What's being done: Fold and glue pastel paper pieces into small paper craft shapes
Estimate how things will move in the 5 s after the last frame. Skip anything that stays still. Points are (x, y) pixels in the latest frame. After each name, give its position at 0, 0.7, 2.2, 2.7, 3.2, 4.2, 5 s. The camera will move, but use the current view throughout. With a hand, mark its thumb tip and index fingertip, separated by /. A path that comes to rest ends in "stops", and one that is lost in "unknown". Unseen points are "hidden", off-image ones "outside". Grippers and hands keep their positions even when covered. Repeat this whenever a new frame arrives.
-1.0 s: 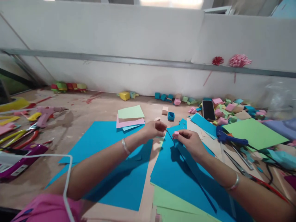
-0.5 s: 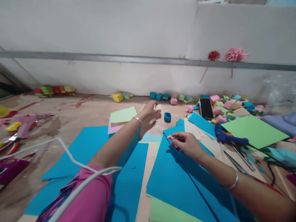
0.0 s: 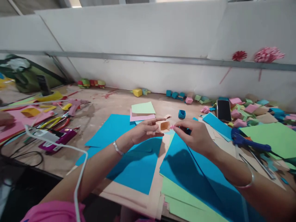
peach paper box: (164, 126) (161, 134) (165, 141) (164, 143) (164, 144) (161, 140) (164, 141)
small blue paper box: (186, 130) hidden hidden hidden hidden (176, 145) (173, 139)
left hand: (160, 127)/(166, 120) (165, 135)/(165, 136) unknown
right hand: (175, 127)/(173, 130) (167, 130)/(169, 138) (171, 137)/(173, 143) (172, 139)/(175, 146) (172, 139)/(175, 146) (173, 151)/(174, 137) (173, 144)/(174, 138)

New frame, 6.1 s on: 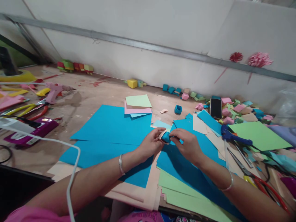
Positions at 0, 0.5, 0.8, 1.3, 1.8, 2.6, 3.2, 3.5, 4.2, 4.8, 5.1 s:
peach paper box: (162, 136) (161, 134) (165, 133) (166, 135) (169, 142) (167, 137) (166, 139) (171, 142) (170, 145) (168, 139) (168, 141)
small blue paper box: (166, 138) (164, 138) (166, 138) (167, 139) (170, 146) (168, 138) (170, 139) (172, 142) (173, 145) (169, 139) (169, 141)
blue hot glue gun: (234, 138) (234, 138) (234, 138) (234, 138) (234, 138) (232, 134) (245, 131) (233, 134) (183, 145) (205, 149) (200, 150)
left hand: (167, 143)/(167, 131) (167, 142)/(165, 127) (166, 141)/(166, 126) (165, 142)/(166, 128) (165, 146)/(171, 134) (169, 136)/(169, 129) (169, 145)/(169, 133) (171, 152)/(172, 137) (176, 154)/(175, 144) (165, 145)/(168, 135) (163, 146)/(170, 136)
right hand: (171, 137)/(168, 138) (169, 139)/(166, 131) (169, 141)/(166, 130) (169, 142)/(167, 132) (170, 147)/(167, 136) (246, 139)/(239, 130) (241, 138)/(240, 133) unknown

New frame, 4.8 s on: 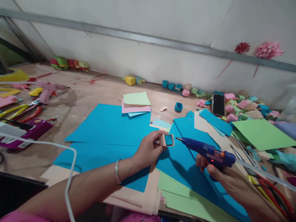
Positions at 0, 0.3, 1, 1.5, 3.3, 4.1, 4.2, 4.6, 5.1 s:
peach paper box: (167, 140) (168, 142) (169, 142) (169, 143) (171, 143) (152, 120) (153, 123) (153, 125) (154, 125)
small blue paper box: (169, 140) (169, 142) (170, 142) (170, 143) (172, 143) (153, 119) (154, 122) (156, 125) (156, 124)
blue hot glue gun: (209, 153) (203, 153) (201, 157) (201, 158) (210, 160) (266, 140) stops
left hand: (164, 147)/(168, 136) (162, 147)/(170, 137) (164, 147)/(170, 137) (166, 150)/(170, 139) (168, 149)/(172, 138) (155, 125)/(153, 117) (155, 128)/(154, 119) (153, 130)/(155, 122) (154, 130)/(155, 121)
right hand: (206, 166)/(202, 167) (199, 165)/(195, 166) (197, 168)/(193, 168) (197, 168)/(194, 169) (202, 172)/(200, 176) unknown

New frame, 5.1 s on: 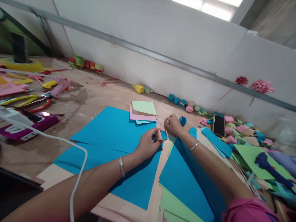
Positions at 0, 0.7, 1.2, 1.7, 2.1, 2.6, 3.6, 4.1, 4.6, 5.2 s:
peach paper box: (162, 136) (163, 137) (165, 139) (165, 140) (165, 140) (165, 141) (167, 142) stops
small blue paper box: (164, 135) (165, 137) (168, 139) (168, 139) (168, 139) (168, 140) (168, 142) stops
small peach paper strip: (167, 121) (175, 136) (172, 138) (171, 137) (170, 138) (168, 137) (172, 140) stops
left hand: (162, 141)/(164, 132) (162, 144)/(165, 134) (162, 146)/(167, 136) (163, 146)/(168, 136) (164, 146)/(167, 137) (165, 147)/(169, 138) (169, 148)/(171, 138) (167, 150)/(173, 142) (167, 150)/(173, 141) (167, 150)/(172, 139)
right hand: (164, 121)/(165, 117) (176, 138)/(174, 136) (177, 141)/(171, 136) (174, 142)/(169, 143) (173, 144)/(169, 141) (173, 147)/(167, 141) (173, 151)/(172, 146) (175, 150)/(172, 147) stops

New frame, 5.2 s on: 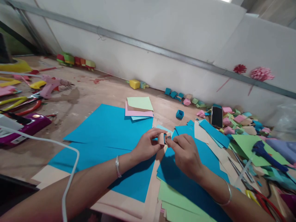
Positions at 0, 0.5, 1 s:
peach paper box: (163, 139) (160, 131) (165, 96)
left hand: (163, 145)/(168, 134) (162, 137)/(162, 127) (167, 96)/(164, 94)
right hand: (173, 144)/(167, 141) (217, 168)/(206, 162) (221, 162)/(213, 160)

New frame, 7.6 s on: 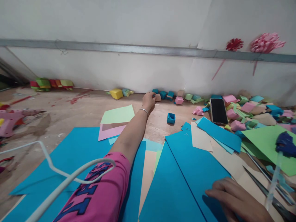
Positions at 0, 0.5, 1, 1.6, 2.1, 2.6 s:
left hand: (155, 98)/(156, 95) (151, 81)/(151, 75) (158, 91)/(160, 85) (127, 130)/(130, 125) (109, 184)/(118, 162) (101, 139)/(106, 138)

